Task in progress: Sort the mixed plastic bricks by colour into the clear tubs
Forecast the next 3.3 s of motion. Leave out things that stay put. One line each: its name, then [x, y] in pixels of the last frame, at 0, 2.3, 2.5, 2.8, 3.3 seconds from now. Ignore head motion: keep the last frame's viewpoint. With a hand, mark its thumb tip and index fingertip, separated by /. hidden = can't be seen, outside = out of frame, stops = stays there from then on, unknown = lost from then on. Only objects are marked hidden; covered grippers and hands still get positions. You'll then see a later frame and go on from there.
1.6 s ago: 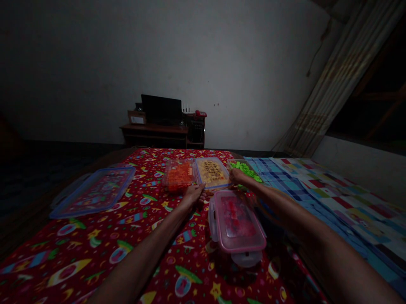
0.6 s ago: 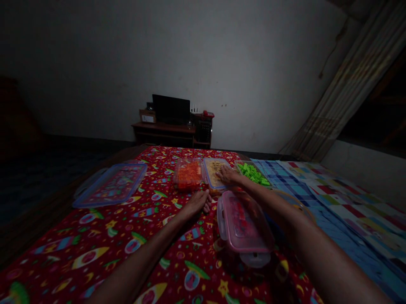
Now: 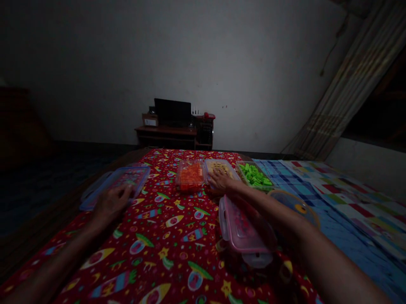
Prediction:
clear rectangular lid with blue seal: [119, 186] [157, 172] [179, 167] [225, 161] [225, 141]
clear rectangular lid with blue seal: [220, 171] [229, 174] stops
left hand: [131, 188]/[131, 195] [138, 184]/[135, 180] [164, 179]/[160, 173] [210, 176]/[209, 173] [238, 141]/[241, 146]

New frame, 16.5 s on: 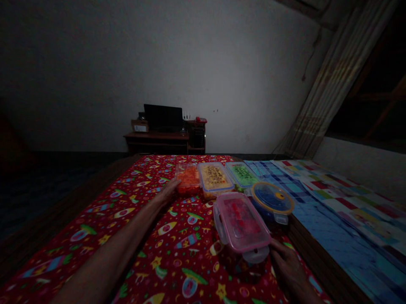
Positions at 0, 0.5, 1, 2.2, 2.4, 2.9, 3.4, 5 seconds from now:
left hand: [184, 180]/[185, 176] [180, 177]/[182, 176] [166, 184]/[164, 179] [159, 282]/[174, 267] [158, 286]/[173, 269] [160, 286]/[173, 268] [157, 290]/[171, 268] [154, 286]/[170, 268]
right hand: [267, 248]/[257, 236] [272, 247]/[264, 240] [306, 246]/[302, 252] outside outside outside outside outside

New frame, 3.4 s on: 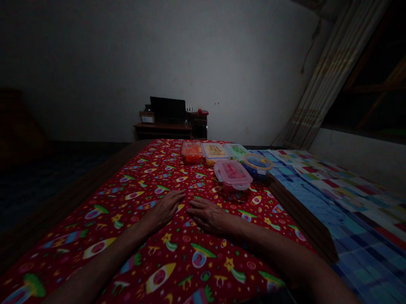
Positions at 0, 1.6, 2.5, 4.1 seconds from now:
round yellow-rimmed lid: [258, 161] [258, 161] [258, 161] [230, 163]
left hand: [178, 203]/[185, 197] [176, 204]/[185, 197] [214, 167]/[213, 179] [221, 161]/[217, 159]
right hand: [194, 219]/[189, 217] [194, 218]/[187, 217] [269, 158]/[270, 161] [255, 169]/[253, 169]

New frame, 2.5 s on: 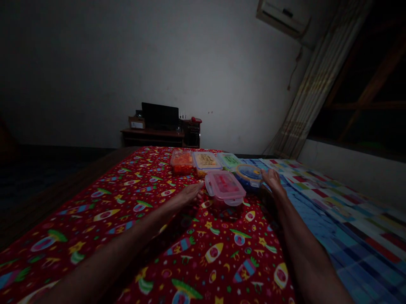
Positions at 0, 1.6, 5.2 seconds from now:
clear tub of red bricks: [225, 198] [225, 198] [125, 188]
round yellow-rimmed lid: [250, 173] [222, 176] [86, 172]
left hand: [205, 181]/[204, 193] [213, 173]/[208, 171] [135, 179]/[133, 167]
right hand: [263, 170]/[264, 173] [249, 182]/[247, 182] unknown

